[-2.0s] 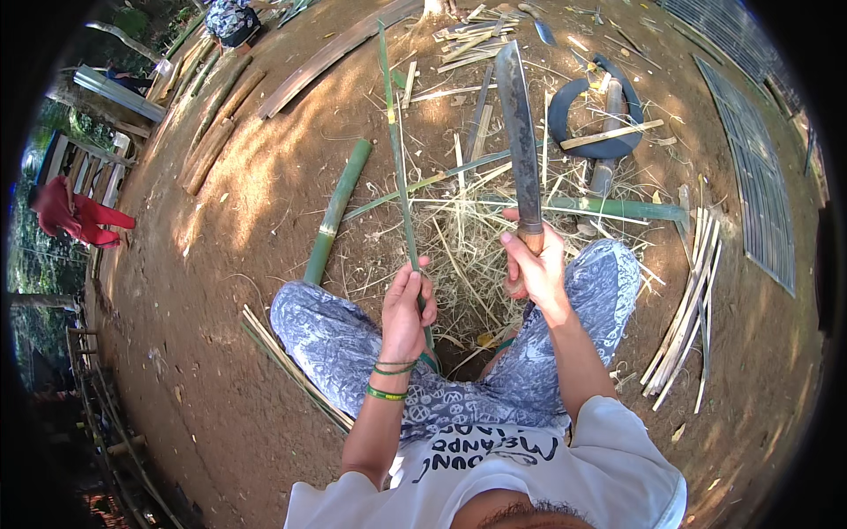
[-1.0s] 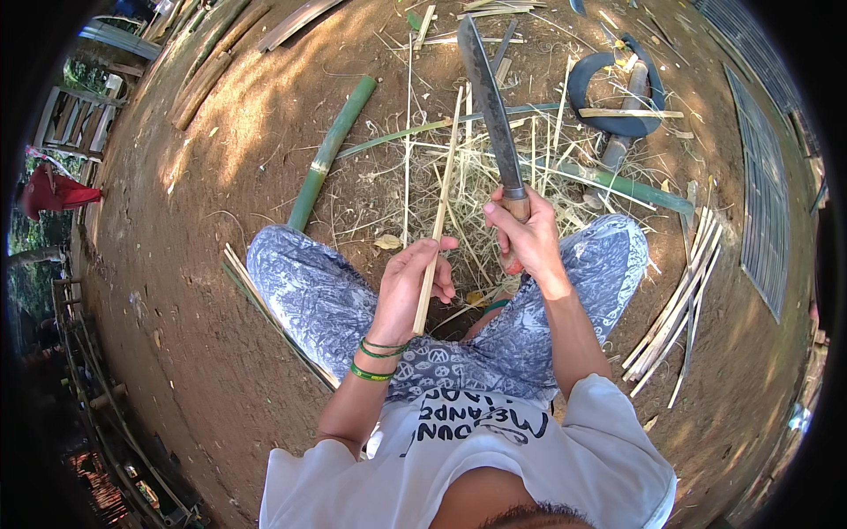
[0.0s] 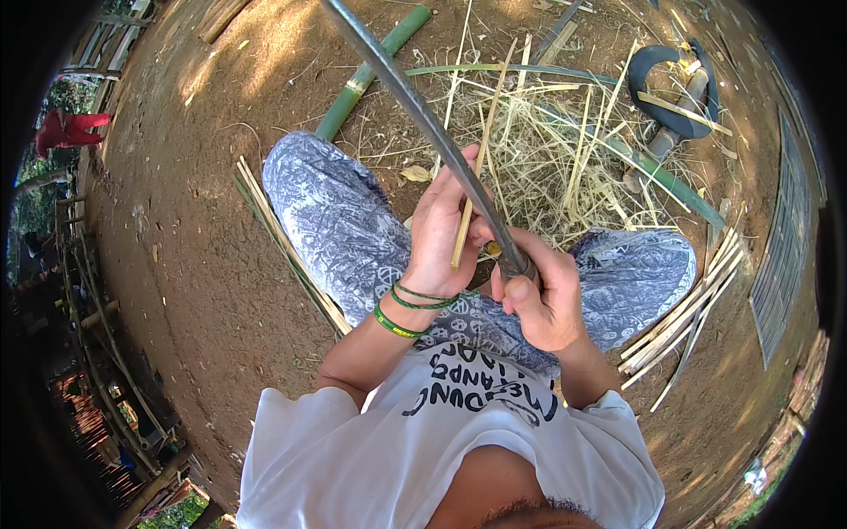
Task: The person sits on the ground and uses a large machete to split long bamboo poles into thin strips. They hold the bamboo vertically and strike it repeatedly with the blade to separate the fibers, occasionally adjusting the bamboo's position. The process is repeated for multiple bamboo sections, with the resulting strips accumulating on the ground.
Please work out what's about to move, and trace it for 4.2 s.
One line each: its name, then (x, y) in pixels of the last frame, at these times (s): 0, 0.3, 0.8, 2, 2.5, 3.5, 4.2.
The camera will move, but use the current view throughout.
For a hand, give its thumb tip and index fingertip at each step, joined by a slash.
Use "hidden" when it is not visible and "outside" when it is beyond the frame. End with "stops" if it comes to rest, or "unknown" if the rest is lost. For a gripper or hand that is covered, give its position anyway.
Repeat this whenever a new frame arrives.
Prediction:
machete with wooden handle: (430, 126) (465, 109) (524, 69) (416, 179) (441, 178) (431, 137) (454, 151)
long thin bamboo strip: (480, 159) (497, 155) (512, 140) (520, 127) (535, 126) (518, 129) (487, 149)
left hand: (468, 170)/(482, 152) (486, 167)/(490, 149) (484, 223)/(505, 171) (504, 206)/(496, 158) (523, 217)/(521, 169) (500, 213)/(501, 176) (463, 182)/(480, 165)
right hand: (483, 294)/(490, 241) (469, 269)/(487, 225) (500, 222)/(506, 186) (510, 292)/(533, 200) (553, 287)/(552, 188) (526, 268)/(521, 207) (523, 241)/(521, 195)

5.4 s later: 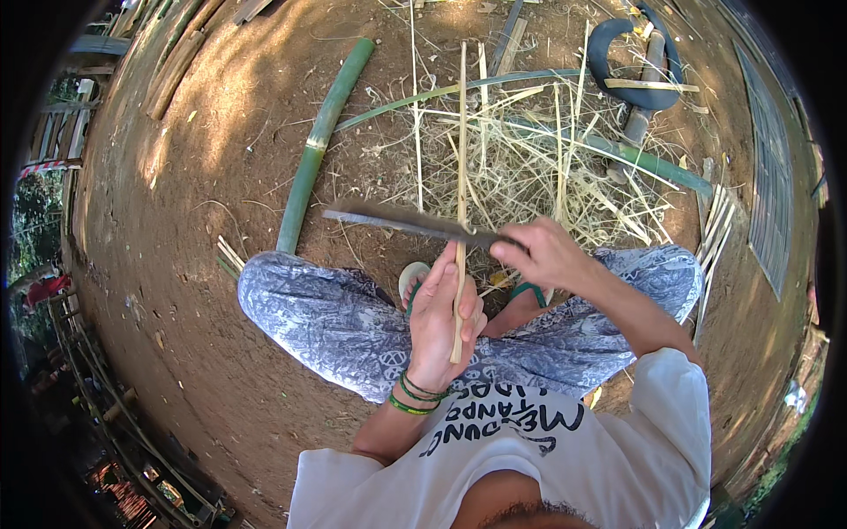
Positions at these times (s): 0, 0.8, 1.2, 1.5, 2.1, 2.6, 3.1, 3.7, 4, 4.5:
machete with wooden handle: (434, 229) (450, 227) (445, 246) (453, 278) (505, 160) (703, 22) outside (561, 132) (554, 101) (583, 76)
long thin bamboo strip: (462, 205) (470, 192) (455, 172) (482, 176) (521, 193) (601, 202) (589, 176) (599, 185) (584, 187) (575, 185)
left hand: (451, 270)/(460, 239) (450, 305)/(460, 267) (432, 299)/(443, 255) (449, 315)/(464, 270) (453, 363)/(472, 310) (451, 374)/(485, 336) (560, 228)/(575, 164) (549, 274)/(565, 207) (539, 279)/(556, 218) (519, 306)/(540, 247)
right hand: (493, 253)/(509, 250) (508, 242)/(520, 236) (508, 255)/(531, 235) (523, 277)/(551, 252) (582, 205)/(601, 186) (663, 77)/(658, 94) (690, 157)/(670, 142) (616, 220)/(664, 206) (614, 207)/(654, 189) (641, 169)/(669, 173)

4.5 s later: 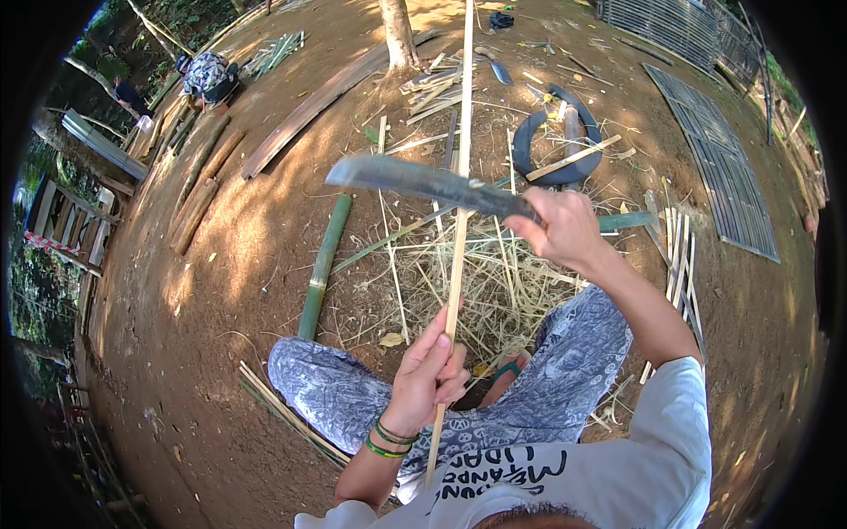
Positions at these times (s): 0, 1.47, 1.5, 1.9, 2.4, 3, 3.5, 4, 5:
machete with wooden handle: (447, 189) (448, 116) (439, 138) (421, 274) (417, 254) (435, 241) (436, 236) (419, 288) (418, 319)
long thin bamboo strip: (458, 254) (461, 254) (460, 253) (467, 245) (459, 259) (451, 270) (442, 274) (438, 263) (443, 270)
left hand: (444, 338)/(454, 301) (448, 280)/(460, 240) (446, 277)/(457, 236) (459, 278)/(456, 234) (450, 303)/(449, 259) (439, 336)/(439, 292) (430, 353)/(430, 308) (427, 347)/(429, 306) (433, 358)/(430, 311)
right hand: (501, 226)/(534, 219) (503, 209)/(497, 195) (501, 221)/(499, 199) (483, 294)/(492, 237) (485, 277)/(495, 236) (489, 257)/(504, 224) (492, 256)/(500, 225) (476, 297)/(487, 259) (475, 324)/(488, 277)

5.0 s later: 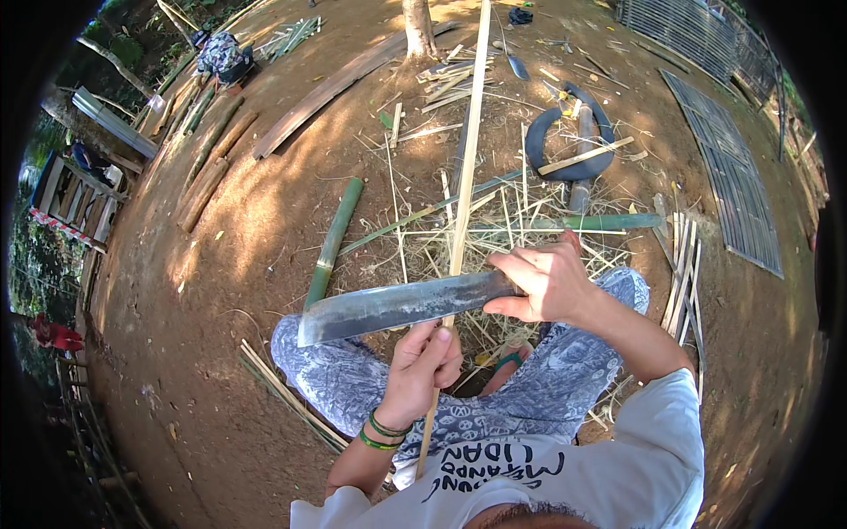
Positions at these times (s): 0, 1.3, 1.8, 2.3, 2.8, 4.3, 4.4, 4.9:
machete with wooden handle: (430, 299) (431, 254) (437, 244) (516, 79) (533, 77) (463, 244) (492, 161) (556, 109)
long thin bamboo strip: (458, 251) (448, 281) (438, 287) (444, 292) (481, 291) (473, 285) (475, 294) (444, 303)
left hand: (443, 338)/(443, 292) (432, 368)/(433, 322) (422, 386)/(423, 343) (416, 405)/(421, 368) (434, 351)/(459, 337) (468, 293)/(475, 254) (467, 302)/(475, 263) (435, 313)/(442, 282)
right hand: (486, 307)/(502, 262) (494, 263)/(510, 229) (500, 234)/(518, 214) (557, 125)/(554, 143) (504, 145)/(517, 156) (514, 243)/(533, 221) (535, 199)/(551, 187) (583, 153)/(582, 167)

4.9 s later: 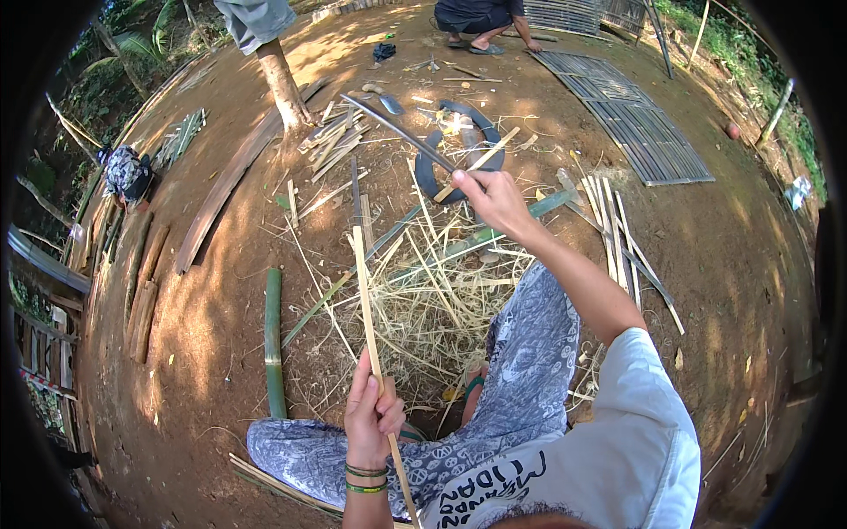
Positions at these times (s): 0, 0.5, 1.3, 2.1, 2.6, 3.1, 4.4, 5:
machete with wooden handle: (417, 143) (386, 201) (388, 209) (391, 209) (382, 216) (392, 155) (357, 324) (334, 313)
long thin bamboo strip: (376, 368) (372, 350) (378, 329) (386, 321) (390, 328) (384, 327) (375, 343) (362, 355)
left hand: (370, 381)/(368, 349) (362, 347)/(365, 317) (367, 328)/(372, 297) (377, 323)/(383, 294) (380, 324)/(387, 294) (374, 326)/(379, 296) (329, 326)/(372, 296) (295, 340)/(351, 297)
right hand: (454, 176)/(463, 187) (432, 234)/(427, 230) (432, 246)/(427, 248) (433, 246)/(425, 256) (428, 248)/(420, 259) (436, 192)/(415, 221) (411, 333)/(401, 282) (387, 321)/(374, 281)

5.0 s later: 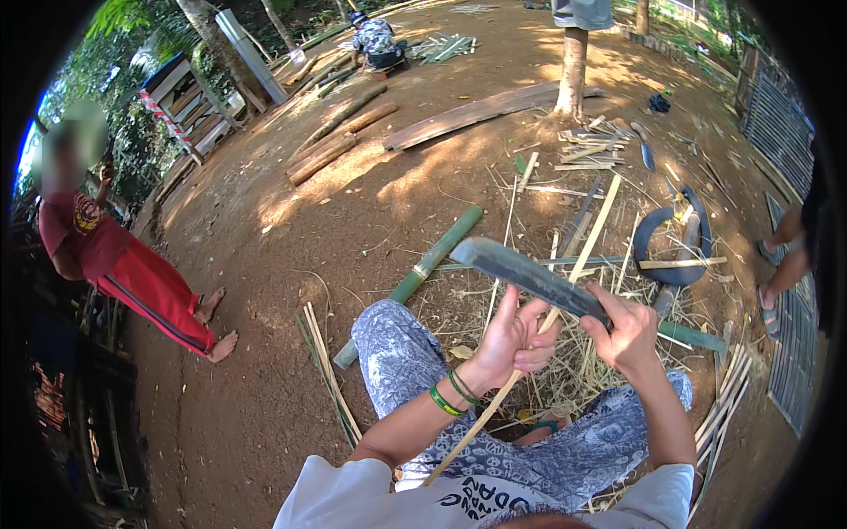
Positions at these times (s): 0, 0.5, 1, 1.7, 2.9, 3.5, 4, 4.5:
machete with wooden handle: (547, 284) (536, 303) (571, 262) (632, 224) (598, 280) (557, 298) (539, 315) (555, 293)
long thin bamboo strip: (543, 331) (543, 327) (549, 321) (567, 350) (559, 311) stops
left hand: (508, 278)/(569, 284) (528, 287)/(562, 275) (549, 308)/(566, 277) (559, 351)/(582, 332) (553, 301)/(575, 281) (530, 285)/(573, 284) (521, 285)/(567, 283) (518, 294)/(565, 295)
right hand: (578, 323)/(593, 288) (569, 335)/(583, 296) (596, 311)/(605, 291) (609, 284)/(612, 289) (617, 325)/(635, 308) (586, 335)/(607, 307) (571, 344)/(595, 316) (587, 328)/(611, 302)

